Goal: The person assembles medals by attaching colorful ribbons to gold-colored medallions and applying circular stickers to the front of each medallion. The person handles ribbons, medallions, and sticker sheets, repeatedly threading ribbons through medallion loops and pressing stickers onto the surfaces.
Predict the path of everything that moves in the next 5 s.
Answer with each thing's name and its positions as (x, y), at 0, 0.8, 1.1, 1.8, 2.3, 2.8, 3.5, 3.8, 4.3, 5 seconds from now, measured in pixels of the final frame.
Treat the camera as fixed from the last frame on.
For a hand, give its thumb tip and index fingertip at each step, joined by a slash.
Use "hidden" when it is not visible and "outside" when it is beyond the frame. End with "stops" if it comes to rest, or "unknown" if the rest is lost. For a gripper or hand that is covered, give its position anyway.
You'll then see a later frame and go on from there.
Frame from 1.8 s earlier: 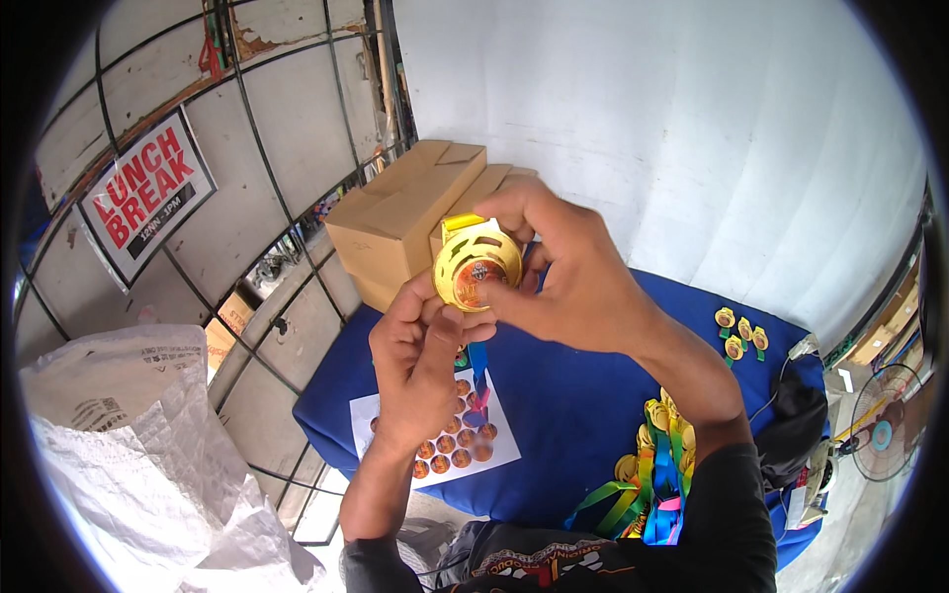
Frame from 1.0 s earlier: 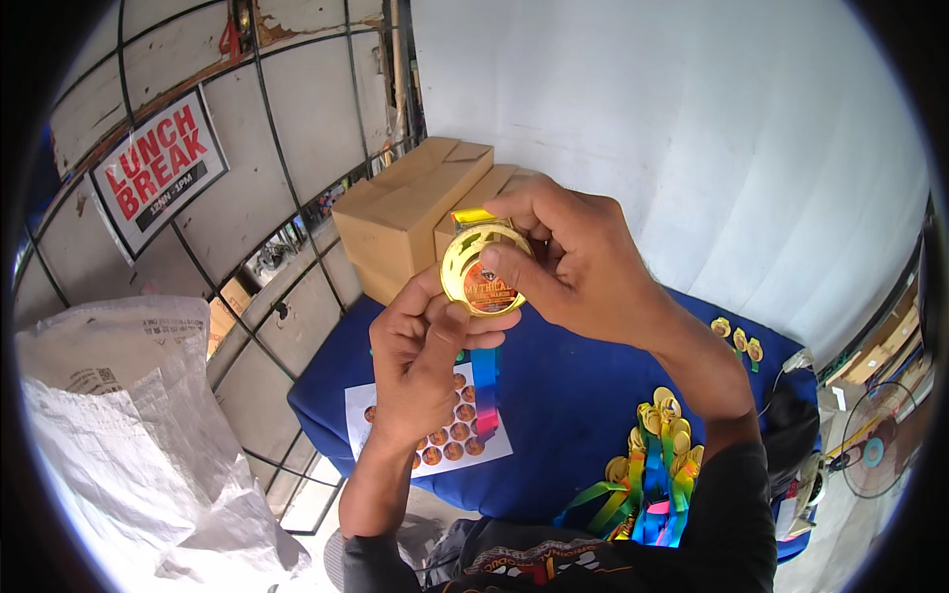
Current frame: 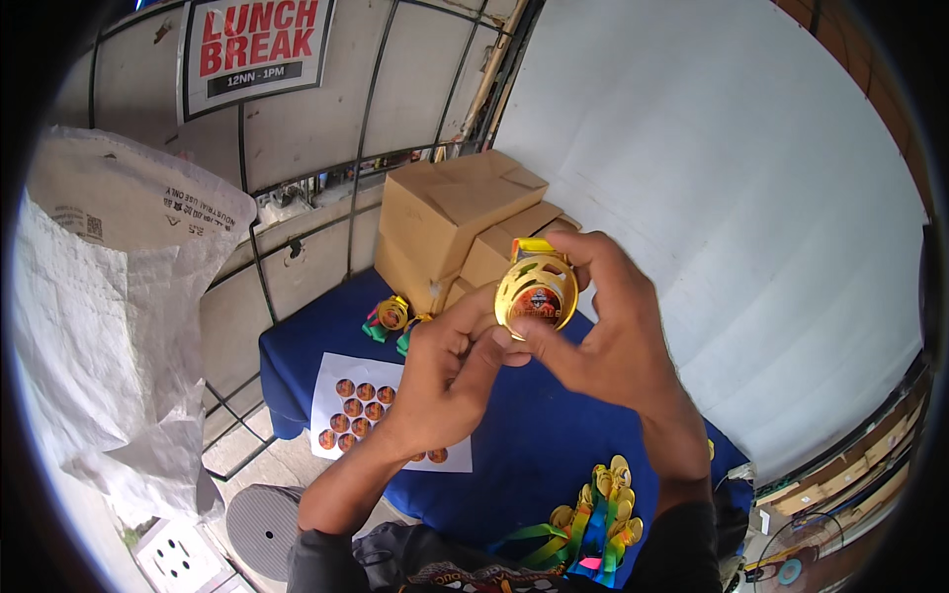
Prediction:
gold medal with rainbow ribbon: (537, 295) (519, 302) (496, 302) (592, 393) (689, 473) (535, 516) (627, 553) (677, 547) (644, 475) (680, 485)
left hand: (505, 328)/(521, 282) (502, 333)/(507, 293) (480, 310)/(482, 294) (631, 418)/(610, 371) (736, 464)/(697, 460) (568, 488)/(534, 485) (473, 486)/(468, 473) (635, 490)/(639, 441) (771, 319)/(755, 315) (753, 249)/(770, 273)
right hand: (528, 310)/(557, 250) (540, 312)/(539, 260) (510, 327)/(520, 253) (647, 375)/(592, 319) (704, 511)/(716, 404) (812, 452)/(823, 410) (908, 295)/(895, 281) (787, 208)/(780, 207) (719, 414)/(716, 405) (646, 446)/(643, 441)

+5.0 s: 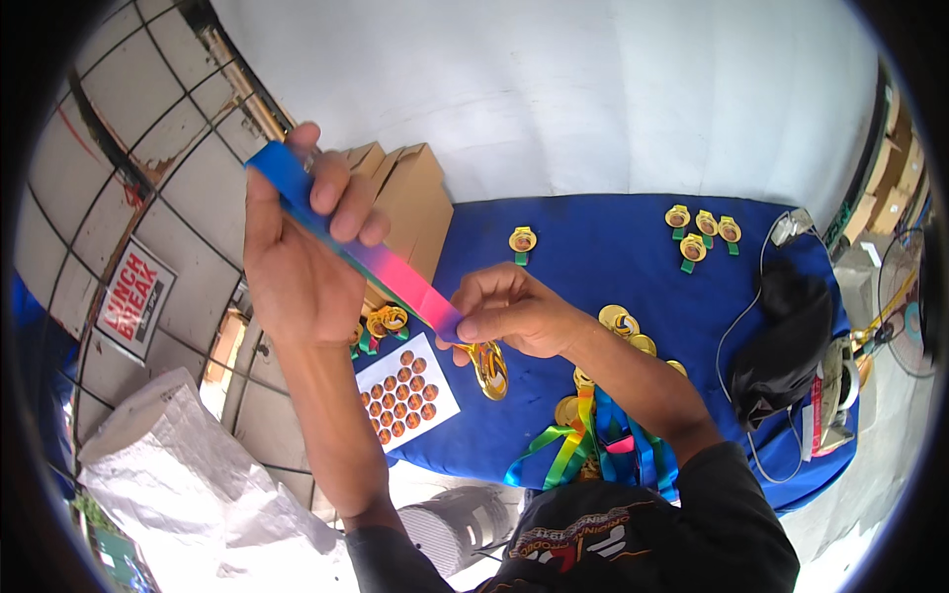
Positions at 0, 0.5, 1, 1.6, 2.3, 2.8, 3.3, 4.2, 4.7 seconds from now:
gold medal with rainbow ribbon: (491, 371) (495, 386) (498, 397) (500, 401) (481, 385) (494, 361) (496, 370) (526, 358) (517, 362)
left hand: (248, 170)/(312, 125) (203, 215)/(304, 170) (178, 251)/(277, 185) (185, 261)/(278, 185) (160, 270)/(268, 182) (175, 256)/(296, 178) (161, 251)/(308, 151) (422, 386)/(406, 223) (485, 387)/(438, 349)
right hand: (466, 333)/(460, 331) (447, 357)/(449, 363) (446, 372)/(451, 373) (455, 392)/(485, 386) (440, 374)/(435, 363) (447, 367)/(450, 357) (439, 381)/(454, 369) (471, 377)/(494, 327) (475, 382)/(492, 338)

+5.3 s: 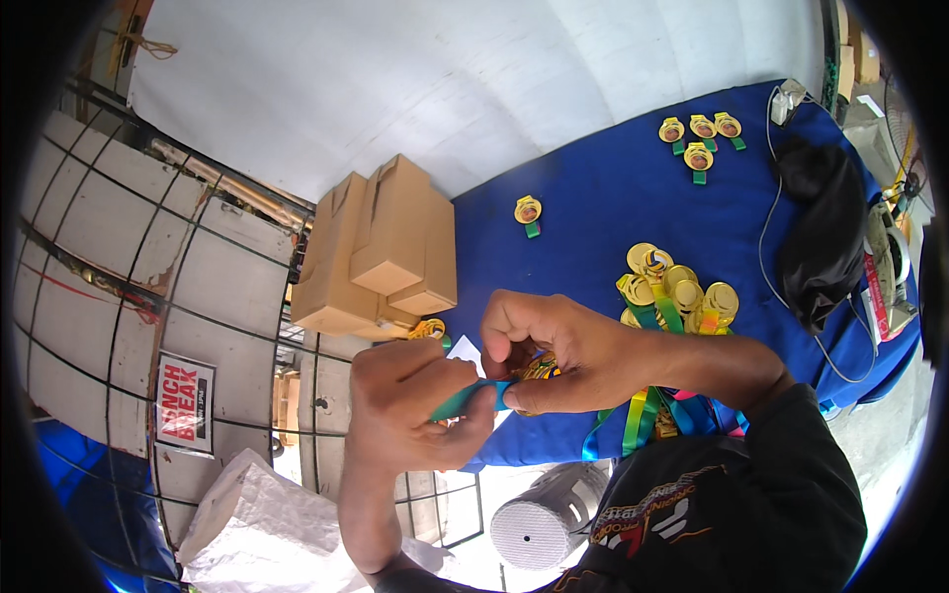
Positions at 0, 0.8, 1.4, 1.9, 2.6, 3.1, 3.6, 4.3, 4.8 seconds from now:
gold medal with rainbow ribbon: (537, 369) (556, 395) (586, 404) (605, 336) (605, 286) (611, 266) (643, 261) (733, 164) (724, 163)
left hand: (477, 390)/(466, 383) (374, 385)/(441, 352) (556, 444)/(585, 347) (616, 399)/(635, 376) (586, 331)/(565, 311) (604, 314)/(585, 295) (638, 325)/(628, 310) (435, 433)/(435, 430) (527, 395)/(528, 392)
right hand: (507, 402)/(502, 358) (522, 396)/(523, 355) (541, 393)/(519, 377) (616, 337)/(601, 325) (621, 287)/(604, 268) (623, 256)/(609, 238) (653, 249)/(640, 229) (734, 158)/(730, 135) (671, 266)/(664, 245)

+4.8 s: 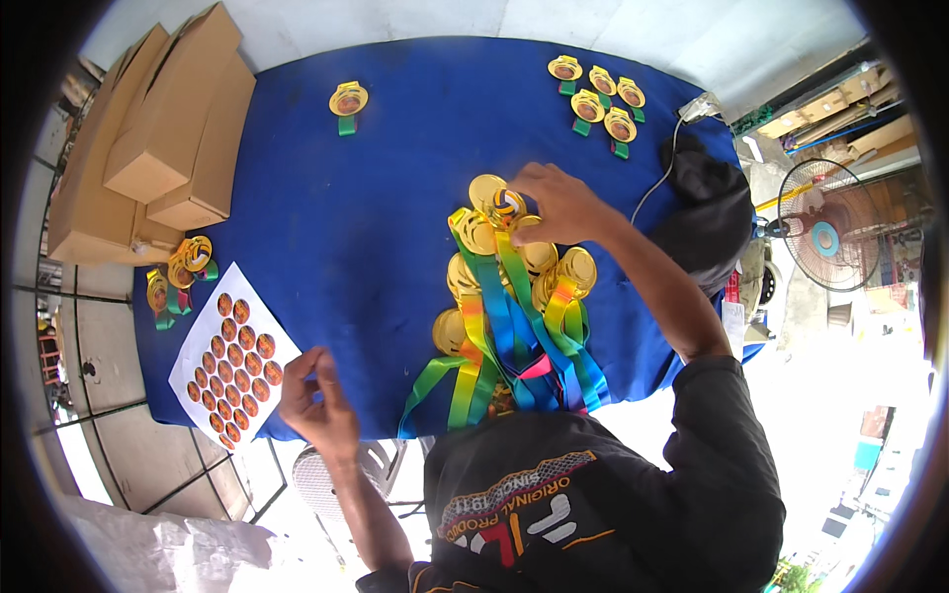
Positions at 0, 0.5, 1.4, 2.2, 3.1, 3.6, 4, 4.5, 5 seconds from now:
gold medal with rainbow ribbon: (577, 270) (577, 270) (472, 273) (389, 349) stops
white sheet of round stickers: (234, 363) (234, 363) (234, 363) (234, 363) (179, 358) (208, 445) (210, 451) (203, 475) (171, 476)
round orange sticker: (224, 304) (224, 304) (224, 304) (224, 304) (222, 345) (207, 394) (216, 395) (214, 393) (199, 369)
left hand: (320, 358)/(321, 353) (386, 365)/(386, 359) (112, 228)/(121, 219) (336, 374)/(341, 373) (224, 428)/(208, 395) (209, 450)/(203, 425) (216, 449)/(192, 420) (196, 450)/(177, 419) (175, 432)/(147, 407)
right hand: (519, 211)/(516, 184) (576, 265)/(578, 235) (501, 229)/(498, 209) (245, 292)/(228, 269) (211, 398)/(191, 366) (189, 417)/(164, 401) (214, 440)/(167, 417) (207, 430)/(172, 408) (172, 427)/(163, 401)

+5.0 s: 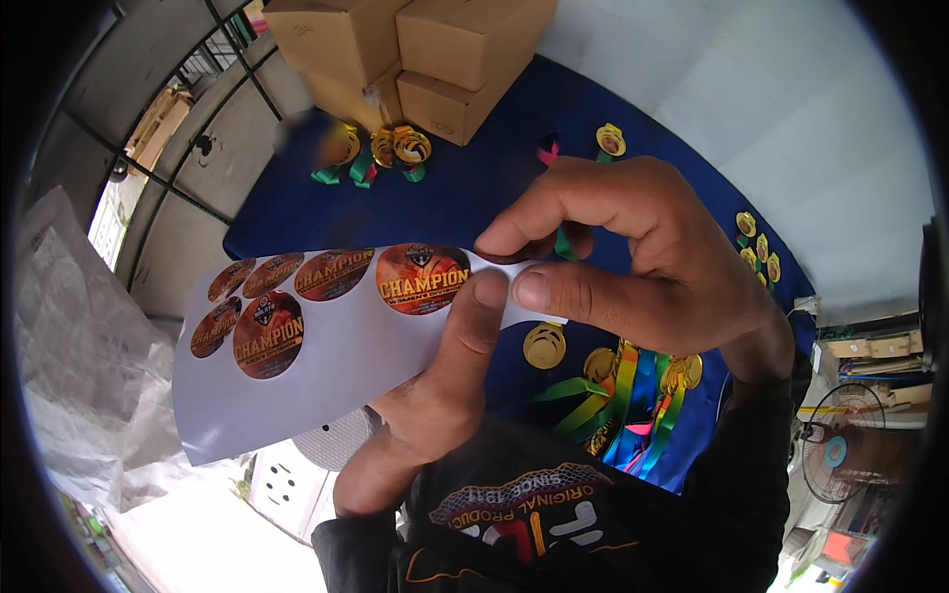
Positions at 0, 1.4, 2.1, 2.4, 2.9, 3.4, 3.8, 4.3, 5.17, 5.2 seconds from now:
white sheet of round stickers: (341, 326) (359, 295) (365, 262) (409, 242) (420, 264) stops
round orange sticker: (497, 256) (511, 264) (600, 258) (601, 334) (577, 356) (541, 379) (540, 376) (544, 370) (535, 366) (535, 367)
left hand: (492, 296)/(434, 242) (507, 291)/(473, 260) (384, 300)/(385, 290) (432, 310)/(448, 323) (526, 372)/(525, 360) (530, 388)/(523, 382) (527, 385)/(519, 382) (530, 374)/(526, 368) (525, 365)/(514, 373) (526, 365)/(514, 372)
right hand: (525, 292)/(504, 258) (526, 281)/(522, 275) (632, 257)/(618, 254) (618, 342)/(615, 327) (588, 361)/(589, 350) (554, 391)/(557, 385) (557, 381)/(563, 380) (560, 374)/(568, 369) (548, 373)/(555, 376) (548, 373)/(554, 376)

